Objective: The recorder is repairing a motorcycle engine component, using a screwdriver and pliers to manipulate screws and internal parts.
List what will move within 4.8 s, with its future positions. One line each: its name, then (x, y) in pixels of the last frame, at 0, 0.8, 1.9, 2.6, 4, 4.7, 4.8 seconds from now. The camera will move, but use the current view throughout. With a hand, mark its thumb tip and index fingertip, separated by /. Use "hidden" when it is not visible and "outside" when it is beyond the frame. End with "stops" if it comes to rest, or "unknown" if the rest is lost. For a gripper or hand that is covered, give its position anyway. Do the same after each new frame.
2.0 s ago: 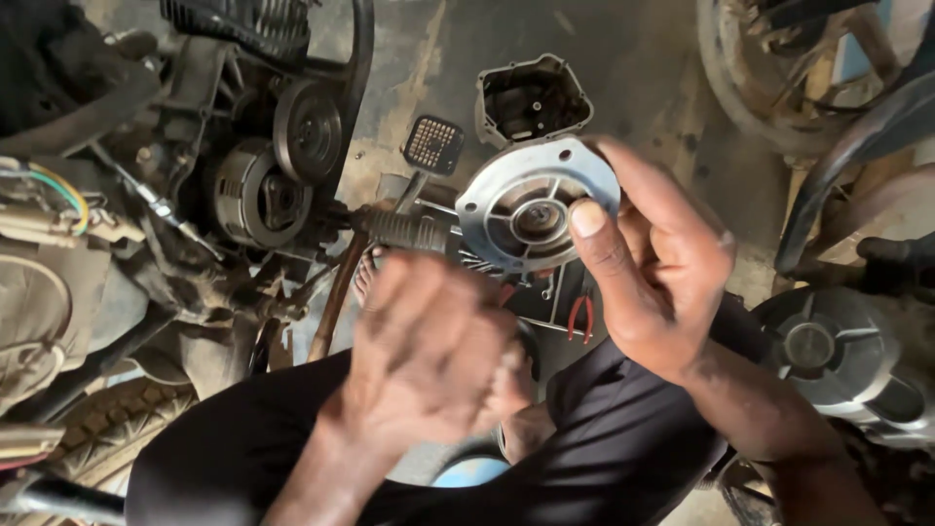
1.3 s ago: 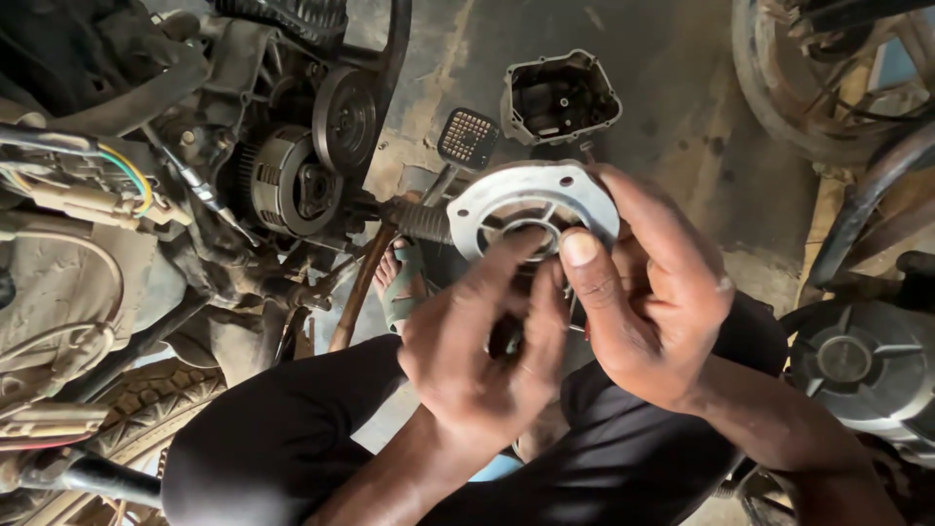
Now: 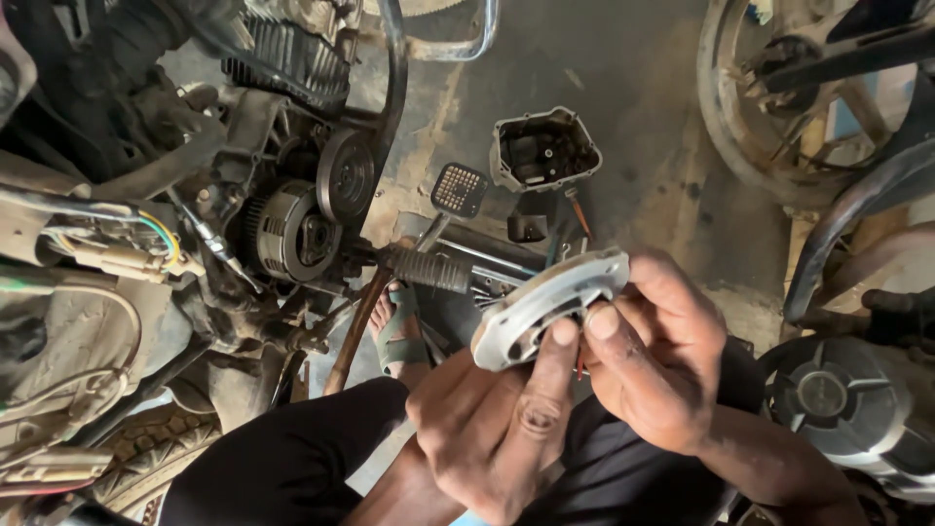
round silver metal cover plate: (551, 308) (554, 303) (517, 247) (534, 264) (563, 315) (525, 324) (525, 326)
left hand: (554, 353)/(562, 322) (559, 355)/(567, 320) (529, 271)/(510, 246) (553, 301)/(538, 270) (562, 360)/(568, 329) (439, 288)/(542, 278) (436, 291)/(539, 284)
right hand: (608, 319)/(590, 279) (608, 318)/(588, 273) (550, 283)/(561, 235) (570, 286)/(575, 244) (589, 318)/(575, 278) (547, 276)/(521, 255) (547, 274)/(518, 257)

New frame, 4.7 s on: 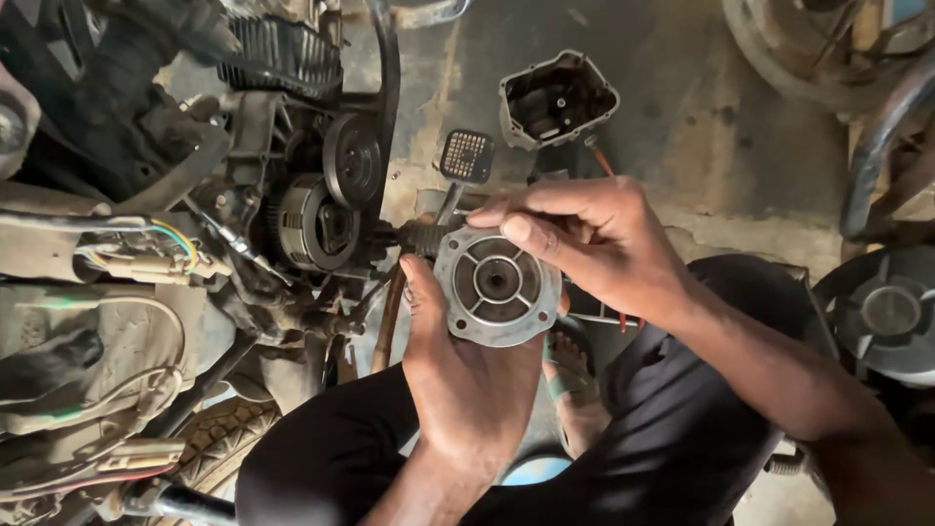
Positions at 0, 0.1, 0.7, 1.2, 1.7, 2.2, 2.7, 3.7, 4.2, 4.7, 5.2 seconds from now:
round silver metal cover plate: (497, 283) (496, 285) (450, 306) (309, 268) (234, 353) (184, 367) (179, 360) (304, 290) (351, 292) (342, 312) (349, 313)
red-handled screwdriver: hidden hidden (538, 304) (520, 330) (504, 355) (488, 378) (379, 430) (435, 419) (439, 391) (426, 410) (417, 407)
left hand: (402, 261)/(504, 233) (399, 264)/(499, 240) (357, 308)/(449, 257) (306, 334)/(394, 293) (113, 384)/(224, 307) (52, 408)/(150, 294) (68, 386)/(148, 301) (330, 272)/(264, 229) (283, 330)/(323, 252) (276, 338)/(315, 294) (300, 331)/(320, 295)
right hand: (513, 231)/(487, 214) (511, 229)/(484, 217) (537, 185)/(526, 166) (543, 298)/(539, 286) (544, 290)/(541, 283) (537, 396)/(510, 335) (457, 457)/(418, 405) (461, 438)/(429, 363) (480, 425)/(460, 369) (475, 446)/(453, 387) (461, 445)/(442, 387)

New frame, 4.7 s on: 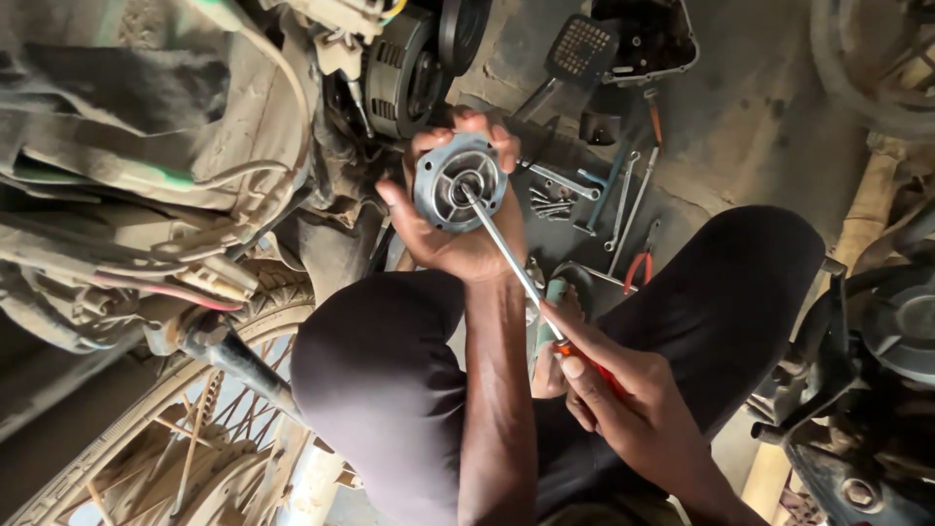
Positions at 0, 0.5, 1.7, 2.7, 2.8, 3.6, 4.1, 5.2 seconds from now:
round silver metal cover plate: (462, 184) (462, 189) (492, 195) (481, 182) (488, 182) (494, 182) (514, 181) (519, 177)
red-handled screwdriver: (544, 310) (531, 305) (561, 314) (568, 310) (577, 326) (554, 313) (563, 317) (576, 316)
left hand: (371, 193)/(445, 151) (396, 194)/(439, 158) (439, 192)/(488, 162) (422, 181)/(471, 135) (418, 182)/(471, 129) (431, 183)/(488, 150) (454, 178)/(516, 142) (452, 171)/(512, 142)
right hand: (567, 365)/(548, 301) (547, 362)/(537, 299) (570, 366)/(566, 318) (571, 370)/(575, 315) (581, 391)/(582, 333) (563, 370)/(566, 331) (564, 366)/(571, 331) (581, 377)/(584, 334)

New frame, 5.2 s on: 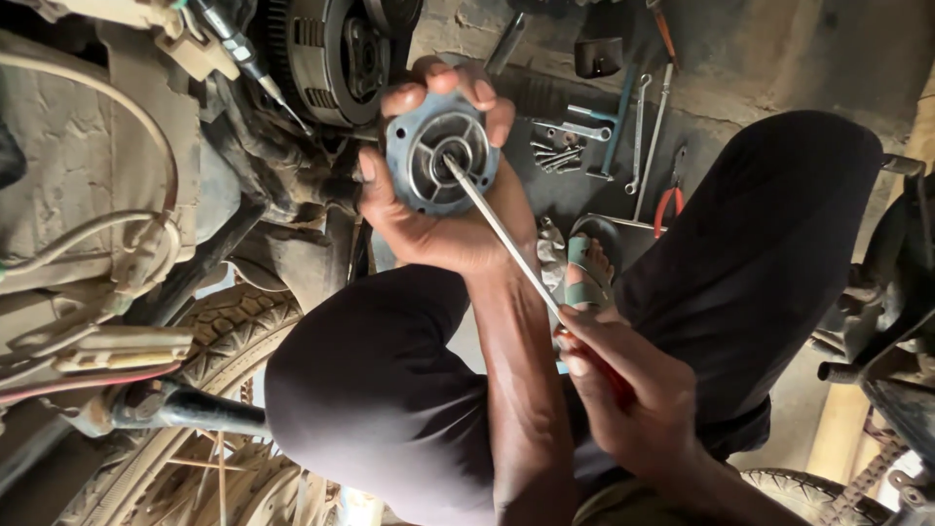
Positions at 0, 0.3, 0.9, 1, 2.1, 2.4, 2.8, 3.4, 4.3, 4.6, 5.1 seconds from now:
round silver metal cover plate: (444, 155) (427, 150) (434, 178) (437, 185) (434, 173) (401, 180) (409, 194) (449, 204) (430, 215) (423, 223) (422, 231)
red-handled screwdriver: (546, 297) (535, 292) (536, 327) (539, 329) (524, 317) (525, 264) (521, 353) (531, 310) (547, 362) (549, 369) (541, 369)
left hand: (365, 166)/(424, 117) (349, 160)/(405, 106) (347, 195)/(408, 141) (345, 201)/(408, 148) (357, 182)/(415, 124) (331, 210)/(368, 157) (315, 232)/(372, 146) (384, 212)/(442, 156) (331, 239)/(411, 192) (332, 252)/(412, 196) (339, 257)/(405, 196)
right hand: (573, 354)/(569, 308) (563, 345)/(561, 304) (575, 378)/(568, 341) (572, 385)/(567, 343) (552, 375)/(544, 325) (541, 332)/(532, 294) (554, 411)/(546, 362) (553, 358)/(541, 318) (587, 428)/(576, 375) (591, 431)/(577, 383) (577, 430)/(563, 375)

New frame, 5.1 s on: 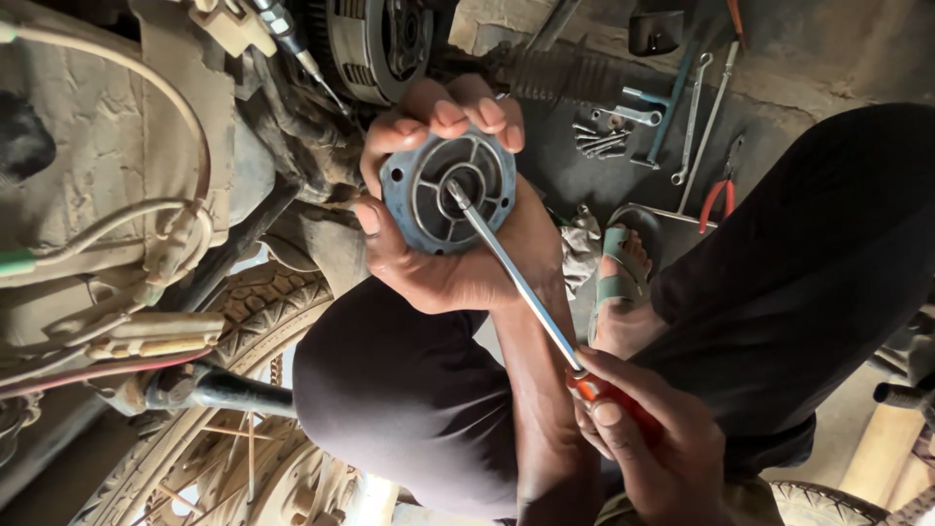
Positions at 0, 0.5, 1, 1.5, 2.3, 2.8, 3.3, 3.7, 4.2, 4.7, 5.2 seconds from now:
round silver metal cover plate: (450, 190) (446, 185) (481, 181) (493, 218) (490, 241) (490, 234) (463, 229) (464, 236) (470, 244) (467, 259) (461, 255)
red-handled screwdriver: (564, 348) (692, 311) (572, 156) (597, 161) (745, 249) (721, 244) (651, 388) (671, 406) (692, 407) (716, 397) (682, 392)
left hand: (362, 214)/(434, 150) (353, 203)/(431, 159) (330, 202)/(492, 122) (397, 260)/(532, 141) (315, 227)/(479, 207) (314, 247)/(486, 218) (315, 267)/(400, 191) (312, 281)/(383, 199) (329, 301)/(406, 214) (351, 313)/(438, 225) (404, 296)/(456, 226)
right hand: (599, 411)/(587, 355) (613, 394)/(618, 324) (507, 196)/(523, 161) (524, 206)/(540, 200) (555, 299)/(589, 284) (584, 338)/(628, 265) (680, 478)/(662, 370) (698, 496)/(683, 389) (747, 497)/(725, 400) (781, 482)/(726, 380) (735, 460)/(702, 380)

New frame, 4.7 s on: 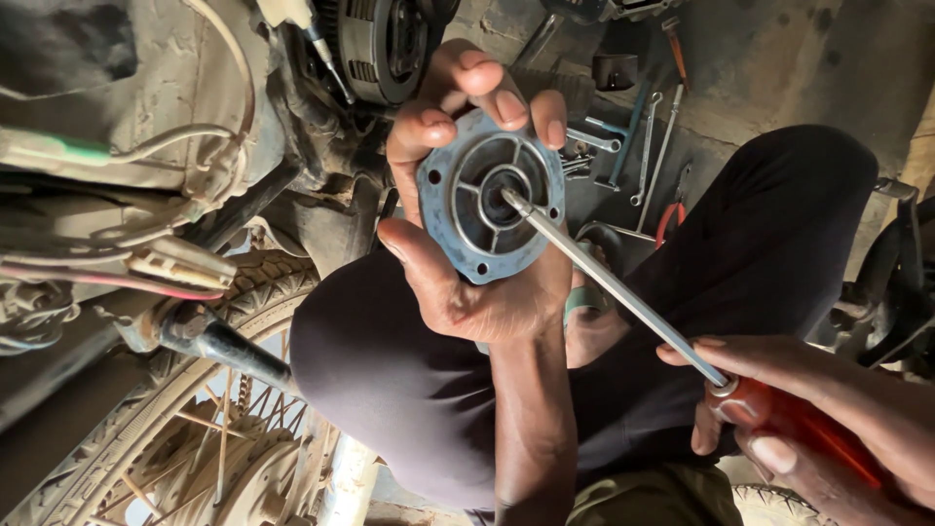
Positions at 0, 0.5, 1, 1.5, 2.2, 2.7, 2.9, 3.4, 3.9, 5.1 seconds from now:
round silver metal cover plate: (492, 196) (489, 190) (448, 189) (484, 144) (546, 74) (570, 78) (559, 118) (542, 170) (516, 176) (481, 209)
red-handled screwdriver: (692, 359) (663, 353) (612, 349) (640, 311) (658, 233) (692, 192) (714, 188) (690, 185) (614, 153) (568, 161)
left hand: (388, 240)/(470, 165) (439, 220)/(484, 169) (391, 214)/(420, 149) (423, 162)/(454, 81) (494, 89)/(492, 19) (530, 99)/(544, 58) (529, 134)/(540, 103) (524, 185)/(525, 161) (500, 189)/(505, 175) (481, 214)/(489, 212)
right hand: (751, 430)/(701, 344) (711, 412)/(681, 339) (646, 412)/(612, 336) (713, 388)/(661, 299) (714, 283)/(698, 235) (736, 241)/(727, 207) (741, 215)/(734, 198) (702, 199)/(701, 187) (620, 151)/(620, 144) (574, 162)/(577, 164)

